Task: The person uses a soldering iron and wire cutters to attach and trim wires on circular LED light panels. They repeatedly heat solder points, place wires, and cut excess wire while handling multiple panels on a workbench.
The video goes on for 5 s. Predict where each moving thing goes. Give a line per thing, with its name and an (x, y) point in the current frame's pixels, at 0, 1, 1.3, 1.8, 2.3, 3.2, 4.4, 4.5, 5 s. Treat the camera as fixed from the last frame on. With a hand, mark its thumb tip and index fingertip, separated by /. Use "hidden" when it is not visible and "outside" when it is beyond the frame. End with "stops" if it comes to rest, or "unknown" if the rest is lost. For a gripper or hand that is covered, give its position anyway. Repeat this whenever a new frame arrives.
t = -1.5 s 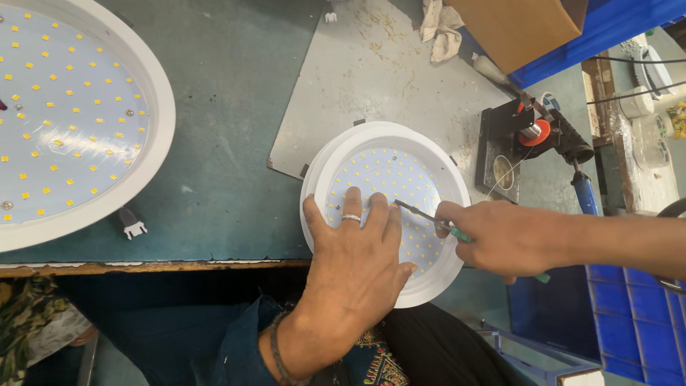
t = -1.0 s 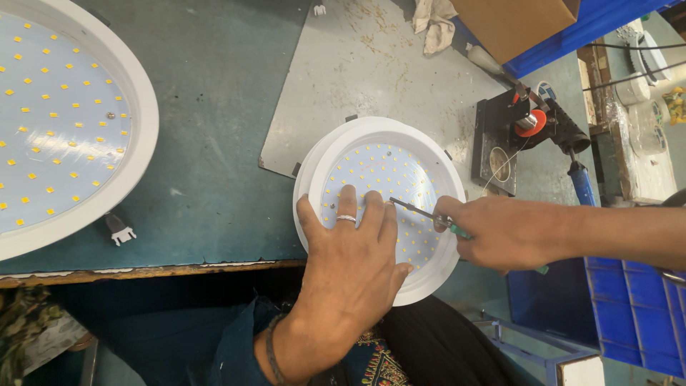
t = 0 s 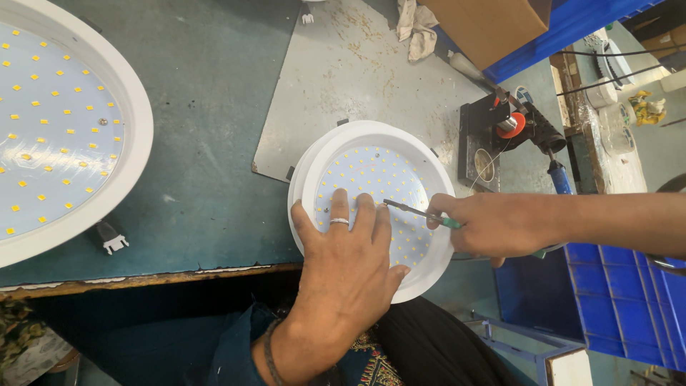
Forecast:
green-handled wire cutters: (452, 223) (451, 222) (451, 225) (447, 230) (449, 231) (441, 220) (454, 203) stops
round white LED panel: (378, 211) (377, 211) (377, 211) (376, 211) (375, 207) (377, 195) (384, 196) stops
left hand: (403, 270)/(378, 206) (404, 273)/(379, 202) (404, 272)/(379, 203) (404, 272)/(378, 203) (401, 270)/(377, 203) (396, 268)/(377, 197) (375, 259)/(388, 204) stops
right hand: (450, 245)/(433, 225) (451, 245)/(434, 222) (451, 244)/(432, 222) (455, 244)/(437, 219) (452, 248)/(431, 226) (454, 256)/(416, 199) (461, 219)/(413, 197) (454, 218)/(448, 198) (458, 215)/(435, 206)

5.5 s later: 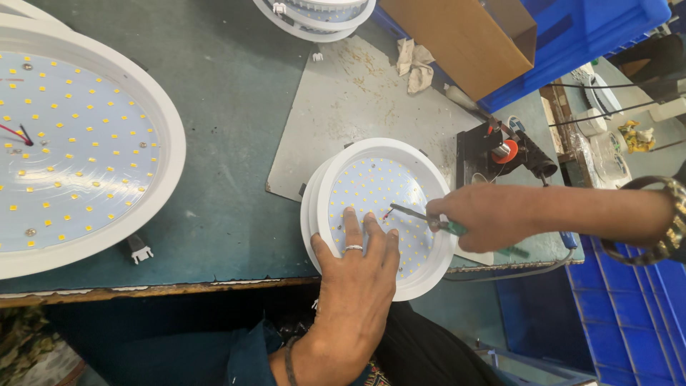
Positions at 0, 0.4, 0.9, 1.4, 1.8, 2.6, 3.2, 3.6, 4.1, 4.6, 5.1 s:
green-handled wire cutters: (454, 227) (449, 226) (448, 225) (446, 224) (519, 121) (417, 137) stops
round white LED panel: (387, 219) (386, 218) (384, 217) (384, 217) (385, 219) (399, 221) (397, 192) (397, 195) (406, 209) (396, 206) (393, 206)
left hand: (380, 284)/(391, 227) (380, 280)/(390, 225) (378, 281)/(389, 224) (377, 280)/(388, 224) (373, 276)/(387, 226) (381, 250)/(377, 211) (377, 189)/(382, 166) (384, 193)/(390, 181) (392, 198)/(395, 180) (403, 207)/(400, 209) (396, 210)/(390, 210)
right hand: (459, 242)/(426, 226) (458, 247)/(423, 229) (448, 241)/(437, 235) (458, 239)/(436, 231) (504, 142)/(491, 98) (452, 184)/(449, 144) (454, 211)/(474, 173) (452, 213)/(464, 175) (452, 224)/(465, 190) (441, 227)/(447, 194) (438, 230)/(448, 194)

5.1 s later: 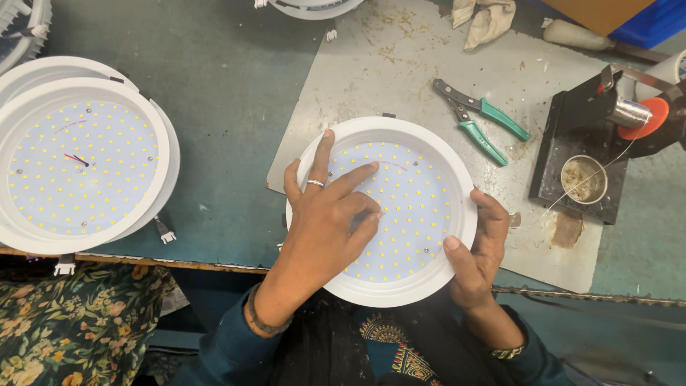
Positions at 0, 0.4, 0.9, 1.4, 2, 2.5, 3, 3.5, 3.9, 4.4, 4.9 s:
round white LED panel: (383, 211) (382, 212) (373, 214) (360, 213) stops
left hand: (375, 218)/(369, 218) (374, 219)/(368, 219) (368, 215)/(367, 210) (353, 210)/(358, 197) (348, 211)/(357, 194) (350, 208)/(355, 202) (350, 206)/(360, 195) (353, 206)/(359, 193) (353, 207)/(359, 198) (355, 208)/(360, 199) (357, 207)/(359, 204)
right hand: (450, 242)/(476, 194) (451, 242)/(477, 194) (423, 230)/(426, 216) (383, 218)/(379, 211) (379, 213)/(379, 210) (381, 213)/(378, 210) (386, 212)/(382, 204) (385, 212)/(383, 207) stops

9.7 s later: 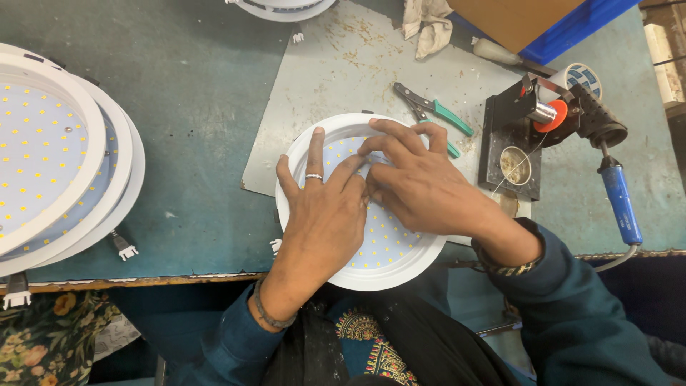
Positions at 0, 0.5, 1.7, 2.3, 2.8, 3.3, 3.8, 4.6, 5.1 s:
round white LED panel: (362, 202) (363, 201) (368, 200) (377, 206) (381, 209) (379, 205) (376, 199) stops
blue-handled soldering iron: (611, 172) (611, 172) (611, 172) (611, 172) (611, 172) (611, 172) (633, 175) (585, 202) (545, 200)
left hand: (360, 199)/(360, 195) (362, 200)/(357, 196) (367, 203)/(367, 194) (369, 215)/(363, 216) (371, 221)/(366, 221) (369, 217)/(367, 216) (363, 208)/(360, 207) (363, 201)/(363, 198) (365, 200)/(363, 199)
right hand: (378, 198)/(379, 190) (378, 198)/(379, 191) (395, 185)/(389, 180) (445, 188)/(450, 185) (524, 211)/(530, 217) (599, 193)/(616, 190) (644, 168)/(623, 176) (638, 217)/(601, 199) (573, 196)/(556, 198)

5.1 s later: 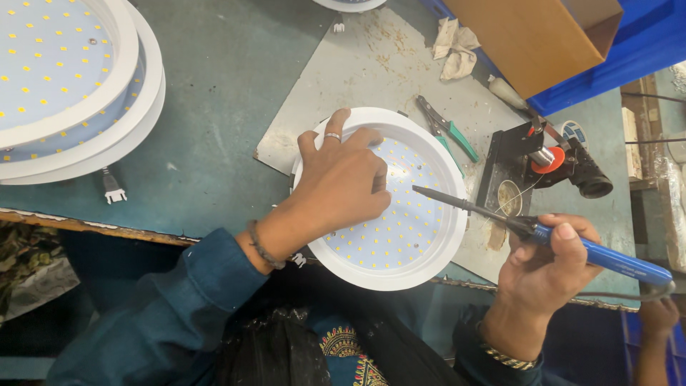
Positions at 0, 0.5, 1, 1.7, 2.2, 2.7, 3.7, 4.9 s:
blue-handled soldering iron: (539, 233) (543, 232) (524, 238) (496, 241) (507, 242) (490, 243) (499, 245) (516, 231)
right hand: (566, 232)/(550, 232) (567, 233)/(549, 233) (543, 234)/(528, 232) (513, 234)/(504, 235) (528, 237)/(515, 237) (505, 237)/(499, 235) (511, 240)/(502, 239) (532, 225)/(517, 226)

